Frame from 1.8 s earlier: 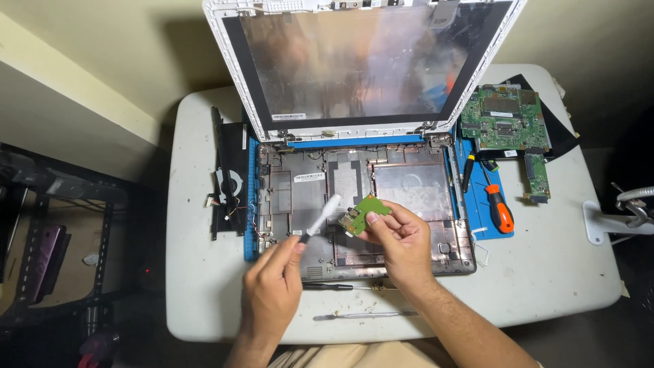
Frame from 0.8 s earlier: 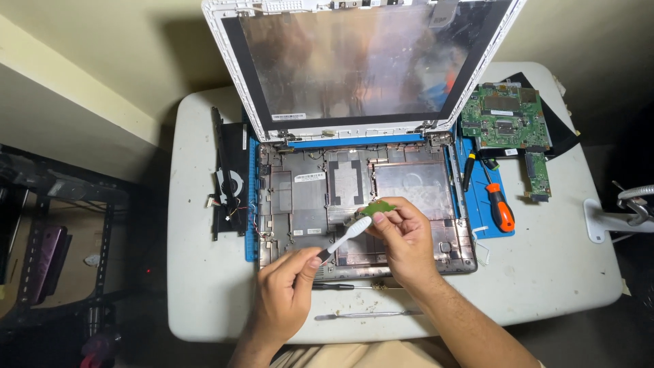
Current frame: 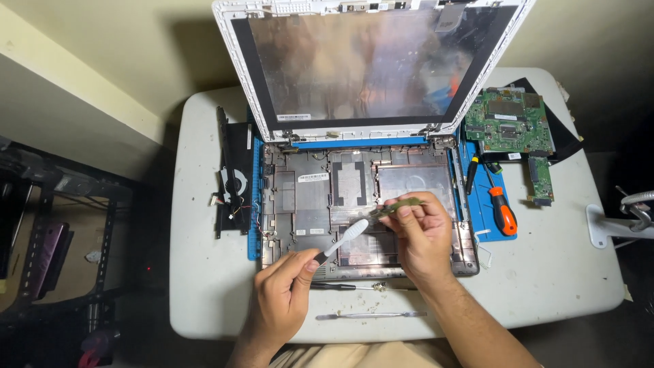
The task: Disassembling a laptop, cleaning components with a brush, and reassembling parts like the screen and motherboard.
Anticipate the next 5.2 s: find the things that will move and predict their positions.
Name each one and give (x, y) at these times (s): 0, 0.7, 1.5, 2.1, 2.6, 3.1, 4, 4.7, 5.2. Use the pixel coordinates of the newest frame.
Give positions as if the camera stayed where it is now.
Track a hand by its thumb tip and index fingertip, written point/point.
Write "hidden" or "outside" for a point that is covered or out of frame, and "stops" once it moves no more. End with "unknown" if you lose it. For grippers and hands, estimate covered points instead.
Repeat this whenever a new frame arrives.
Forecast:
white and black toothbrush: (334, 246) (279, 238) (226, 246) (227, 244) (232, 238) (250, 219) (307, 13) (259, 23) (335, 20)
small green circuit board: (396, 206) (414, 196) (287, 191) (247, 153) (240, 155) (246, 158) stops
left hand: (309, 264)/(320, 256) (262, 255)/(266, 243) (220, 267)/(229, 256) (221, 265)/(229, 252) (223, 263)/(230, 249) (227, 235)/(234, 221) (273, 9)/(272, 9) (226, 30)/(221, 21) (307, 23)/(304, 16)
right hand: (399, 207)/(401, 200) (418, 204)/(419, 193) (296, 198)/(301, 176) (248, 165)/(254, 143) (245, 158)/(243, 145) (481, 127)/(460, 160) (509, 41)/(488, 49) stops

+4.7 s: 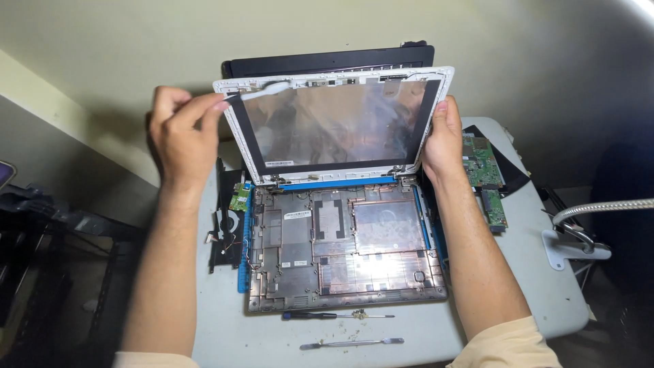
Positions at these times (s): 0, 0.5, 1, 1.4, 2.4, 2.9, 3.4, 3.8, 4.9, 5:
white and black toothbrush: (248, 95) (303, 91) (220, 107) (303, 96) (260, 149) (276, 102) (271, 100) (286, 98) (292, 100) (270, 100)
left hand: (223, 101)/(220, 95) (283, 94)/(279, 90) (195, 112)/(193, 110) (284, 98)/(279, 93) (243, 153)/(239, 148) (253, 104)/(250, 102) (249, 103)/(245, 100) (262, 105)/(255, 105) (269, 109)/(261, 112) (250, 109)/(241, 113)

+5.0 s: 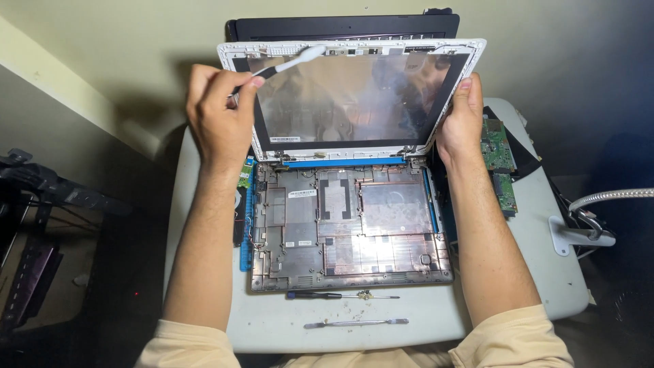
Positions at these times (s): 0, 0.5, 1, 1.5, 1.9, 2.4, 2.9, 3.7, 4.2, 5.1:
white and black toothbrush: (282, 66) (226, 121) (228, 145) (241, 135) (239, 138) (273, 149) (311, 146) (334, 140) (366, 140) (383, 85)
left hand: (260, 76)/(249, 80) (212, 132)/(203, 140) (214, 152)/(205, 152) (222, 133)/(227, 132) (221, 139)/(223, 133) (254, 152)/(255, 147) (296, 146)/(294, 142) (321, 146)/(322, 137) (355, 142)/(354, 140) (362, 89)/(361, 86)

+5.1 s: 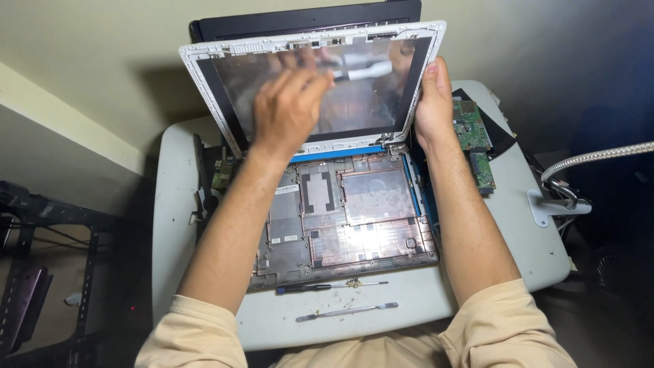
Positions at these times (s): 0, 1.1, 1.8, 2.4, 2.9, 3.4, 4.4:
white and black toothbrush: (350, 75) (340, 106) (300, 102) (299, 171) (343, 169) (333, 170) (375, 228)
left hand: (330, 80)/(329, 77) (324, 114)/(324, 110) (279, 103)/(283, 104) (285, 184)/(284, 173) (320, 179)/(332, 177) (313, 180)/(322, 179) (341, 235)/(361, 234)
right hand: (433, 62)/(412, 65) (431, 61)/(413, 68) (430, 63)/(411, 67) (426, 71)/(411, 64) (400, 164)/(407, 133) (400, 170)/(390, 152) (408, 172)/(389, 162)

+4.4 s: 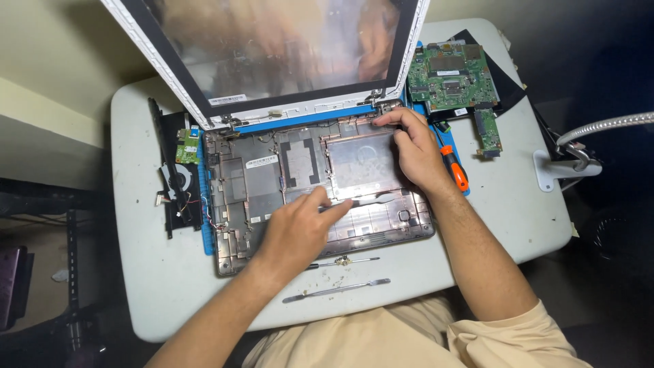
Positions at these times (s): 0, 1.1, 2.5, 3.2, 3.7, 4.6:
white and black toothbrush: (363, 202) (385, 241) (238, 270) (222, 266) (200, 269) (200, 248)
left hand: (325, 212)/(347, 209) (341, 256)/(373, 242) (206, 288)/(223, 272) (181, 283)/(204, 267) (168, 293)/(184, 274) (213, 249)/(206, 255)
right hand: (401, 136)/(379, 124) (398, 136)/(379, 128) (356, 153)/(349, 128) (355, 154)/(349, 130) (358, 150)/(352, 131) (322, 19)/outside

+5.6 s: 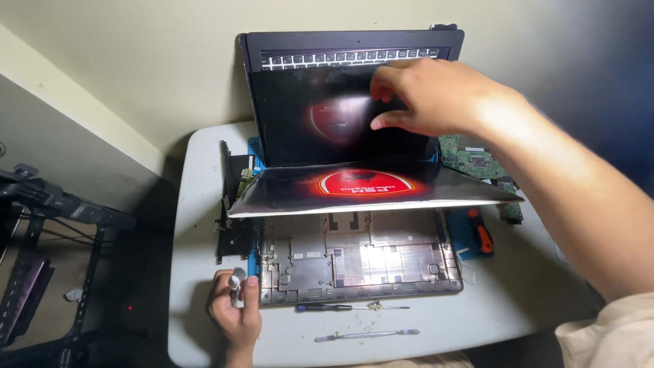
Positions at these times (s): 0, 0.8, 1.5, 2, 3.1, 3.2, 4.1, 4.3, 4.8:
white and black toothbrush: (237, 288) (243, 291) (232, 291) hidden (231, 281) (226, 268) (220, 263) (224, 264) (252, 265)
black LCD panel with white back: (342, 116) (345, 120) (363, 68) (368, 315) (356, 277) (351, 267) (351, 253) (349, 252) (346, 252)
left hand: (250, 279)/(247, 298) (255, 282)/(251, 295) (245, 283)/(246, 294) (249, 301)/(251, 305) (275, 285)/(262, 279) (268, 274)/(256, 271) (244, 269)/(254, 259) (253, 274)/(251, 265) (257, 278)/(258, 266)
right hand: (375, 126)/(383, 97) (355, 103)/(364, 68) (400, 62)/(383, 63) outside/(395, 347) (373, 251)/(362, 213) (373, 274)/(363, 222) (364, 312)/(356, 279) (359, 315)/(352, 277) (364, 221)/(364, 192)

